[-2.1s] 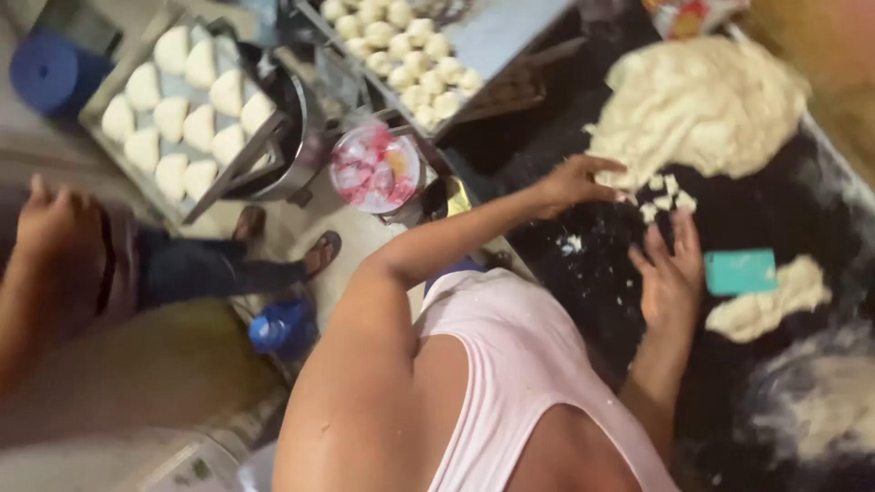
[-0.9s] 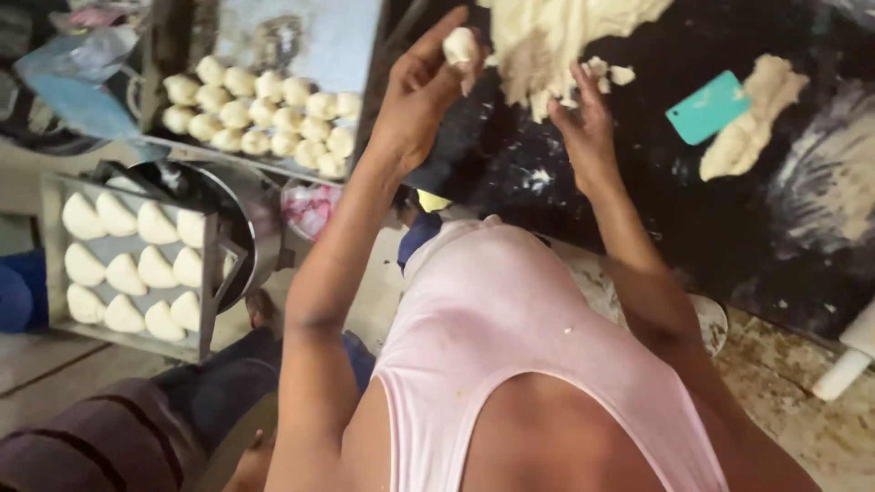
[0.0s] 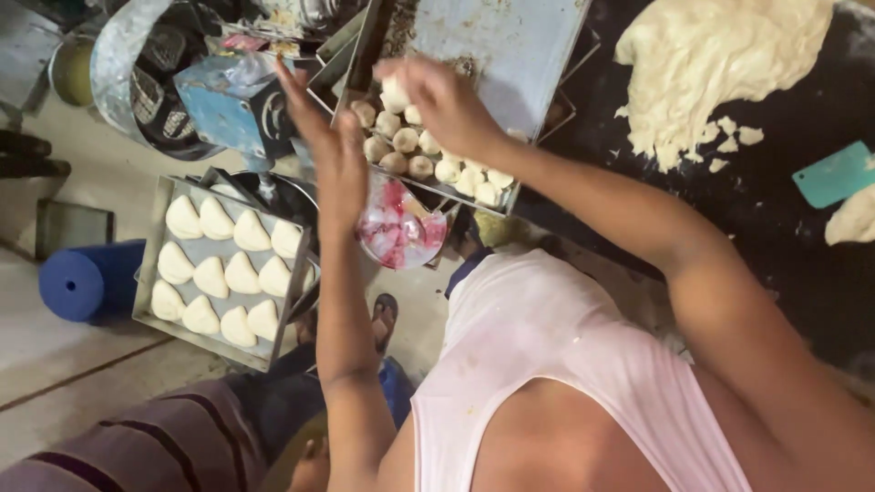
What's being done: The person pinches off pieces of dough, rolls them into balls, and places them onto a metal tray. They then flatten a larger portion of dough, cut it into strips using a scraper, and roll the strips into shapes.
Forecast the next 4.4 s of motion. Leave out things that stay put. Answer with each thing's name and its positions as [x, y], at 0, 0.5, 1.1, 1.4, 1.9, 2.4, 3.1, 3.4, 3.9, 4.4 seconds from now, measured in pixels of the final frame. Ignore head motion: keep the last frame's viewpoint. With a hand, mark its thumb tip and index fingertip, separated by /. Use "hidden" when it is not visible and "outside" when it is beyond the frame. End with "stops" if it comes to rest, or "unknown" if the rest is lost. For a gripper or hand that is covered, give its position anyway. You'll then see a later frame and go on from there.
small dough ball: hidden hidden hidden [704, 153] [637, 165] [601, 160] [635, 167] [645, 181] [646, 177] [619, 168]
left hand: [347, 115]/[281, 72] [334, 81]/[320, 47] [475, 108]/[480, 77] [665, 177]/[680, 154] [626, 167]/[624, 151] [604, 170]/[602, 143] [626, 162]/[632, 149] [646, 182]/[655, 162] [648, 190]/[664, 176] [615, 168]/[615, 144]
right hand: [397, 95]/[374, 79] [390, 36]/[378, 23] [705, 169]/[711, 152] [699, 157]/[711, 135] [699, 169]/[724, 138] [667, 160]/[675, 132] [649, 205]/[637, 190] [655, 178]/[653, 167] [666, 177]/[657, 163] [630, 195]/[621, 182]

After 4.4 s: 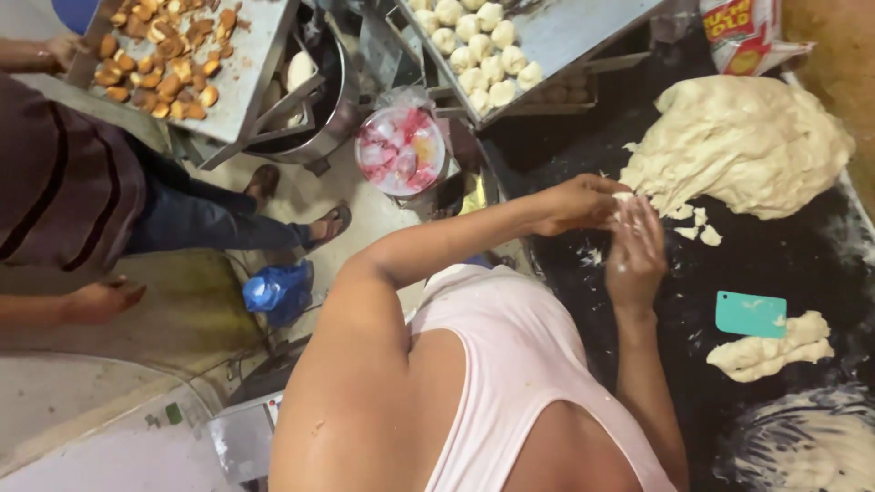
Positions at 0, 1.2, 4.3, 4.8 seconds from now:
thick strip of dough: [770, 350] [770, 350] [759, 395] [842, 418]
left hand: [618, 203]/[632, 187] [552, 107]/[566, 66] [620, 290]/[647, 283] [621, 281]/[642, 266]
right hand: [618, 221]/[620, 203] [623, 82]/[614, 107] [648, 351]/[664, 319] unknown

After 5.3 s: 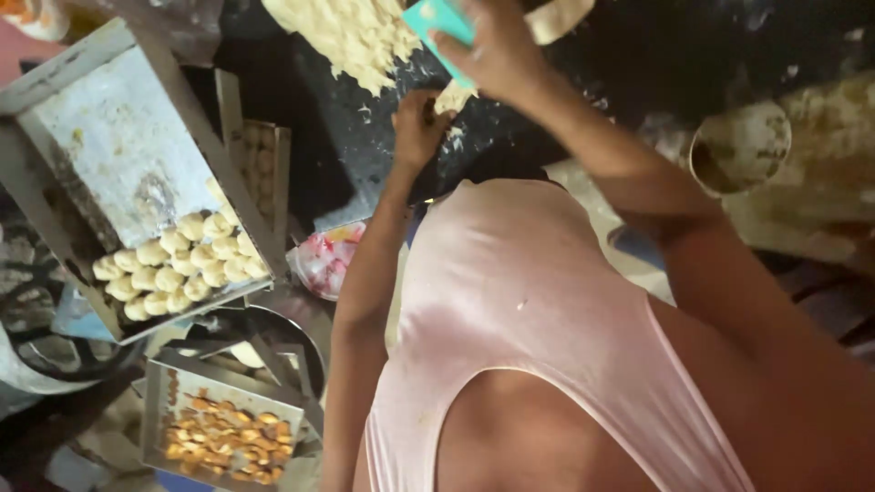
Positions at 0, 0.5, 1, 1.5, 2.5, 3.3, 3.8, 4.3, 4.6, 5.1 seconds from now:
teal plastic dough scraper: [440, 33] [477, 51] [523, 13] outside [620, 2] stops
thick strip of dough: [462, 90] [575, 43] stops
small dough ball: hidden [445, 107] [434, 126] [427, 65] [431, 98] [363, 141] [269, 209] hidden hidden hidden
small dough ball: hidden hidden hidden hidden [482, 162] [482, 162] [482, 162] [482, 162] [482, 162] [446, 120]
left hand: [453, 112]/[438, 94] [444, 121]/[432, 104] [434, 142]/[428, 111] [433, 86]/[427, 79] [440, 110]/[432, 99] [363, 157]/[363, 122] [274, 229]/[214, 194] [302, 206]/[290, 181] [306, 190]/[271, 158] [446, 114]/[439, 90]
right hand: [436, 33]/[445, 3] [465, 45]/[478, 6] unknown

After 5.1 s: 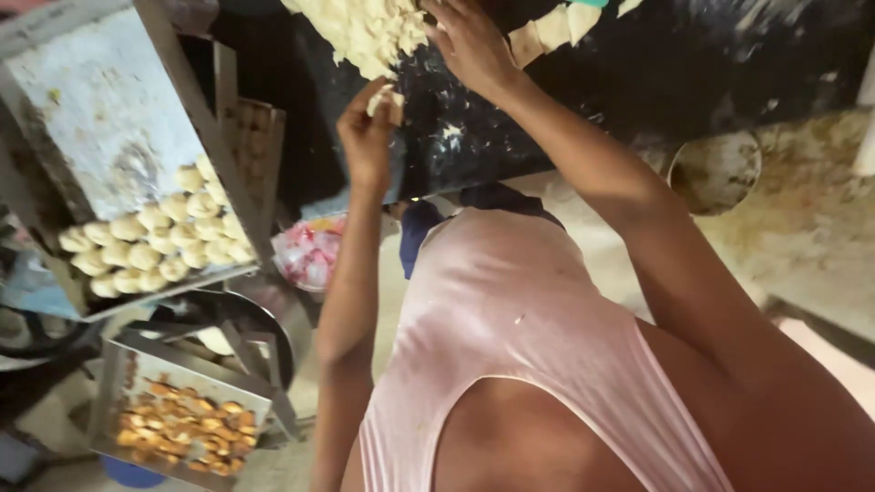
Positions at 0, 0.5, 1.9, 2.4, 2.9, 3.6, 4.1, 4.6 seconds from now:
small dough ball: [386, 104] [493, 58] [198, 287] hidden hidden hidden hidden hidden
small dough ball: hidden hidden [532, 112] [532, 112] [460, 133] [379, 157] [461, 123] [436, 130]
left hand: [399, 104]/[395, 81] [478, 79]/[434, 22] [234, 213]/[210, 165] [196, 223]/[190, 201] [403, 195]/[391, 159] [385, 170]/[370, 154] [450, 151]/[433, 121] [434, 177]/[428, 152]
right hand: [434, 30]/[430, 25] [484, 61]/[471, 46] [288, 218]/[245, 212] unknown

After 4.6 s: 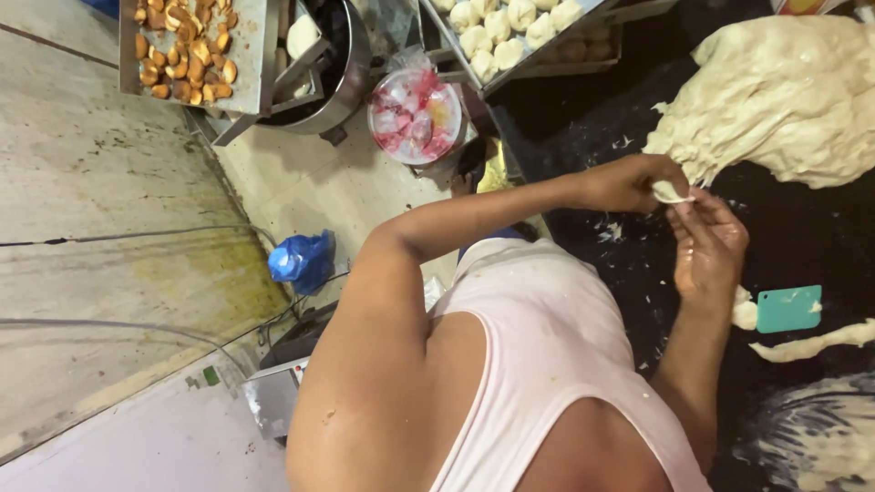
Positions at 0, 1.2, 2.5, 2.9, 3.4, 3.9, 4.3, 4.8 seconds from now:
small dough ball: [671, 193] [635, 145] hidden hidden hidden hidden hidden hidden
small dough ball: hidden [725, 305] [753, 313] [675, 237] [681, 214] [727, 253] [688, 256] [694, 262]
left hand: [660, 208]/[688, 196] [624, 165]/[666, 135] [725, 292]/[751, 279] [666, 220]/[686, 200] [680, 220]/[695, 199] [720, 259]/[742, 245] [671, 268]/[696, 263] [678, 256]/[690, 248]
right hand: [683, 205]/[699, 188] [641, 153]/[676, 106] [752, 321]/[777, 306] [738, 252]/[753, 242] [710, 254]/[745, 234] [722, 280]/[742, 266] [702, 280]/[709, 265] [687, 275]/[713, 256]

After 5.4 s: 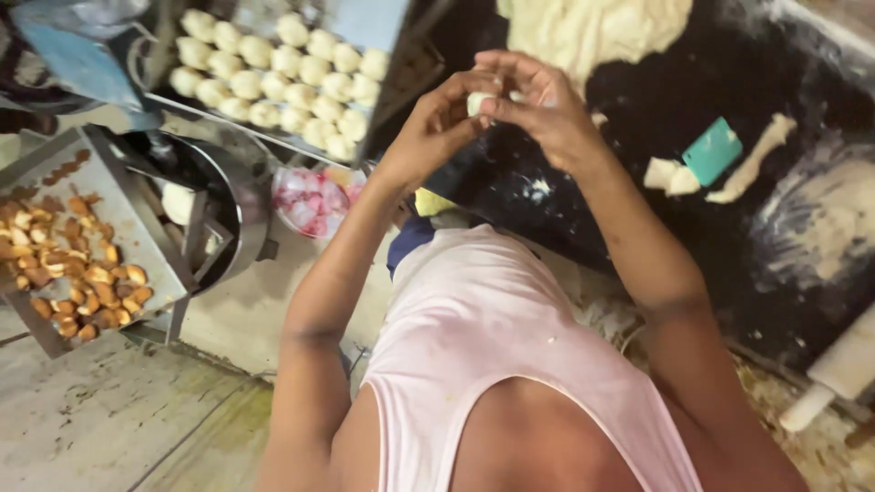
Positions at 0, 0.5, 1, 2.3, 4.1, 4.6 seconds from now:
small dough ball: [481, 105] [242, 28] hidden hidden hidden hidden
small dough ball: [662, 174] [662, 174] [662, 174] [573, 122] hidden hidden
small dough ball: [684, 182] [684, 182] [684, 182] [684, 182] [684, 182] [666, 183]
left hand: [479, 115]/[494, 88] [169, 73]/[128, 37] [283, 64]/outside [564, 130]/[570, 112] [243, 80]/[225, 42] [535, 230]/[547, 210]
right hand: [489, 105]/[484, 57] [232, 25]/[238, 16] [564, 135]/[564, 128] [604, 193]/[603, 172] [397, 28]/[410, 49] [667, 210]/[662, 190]

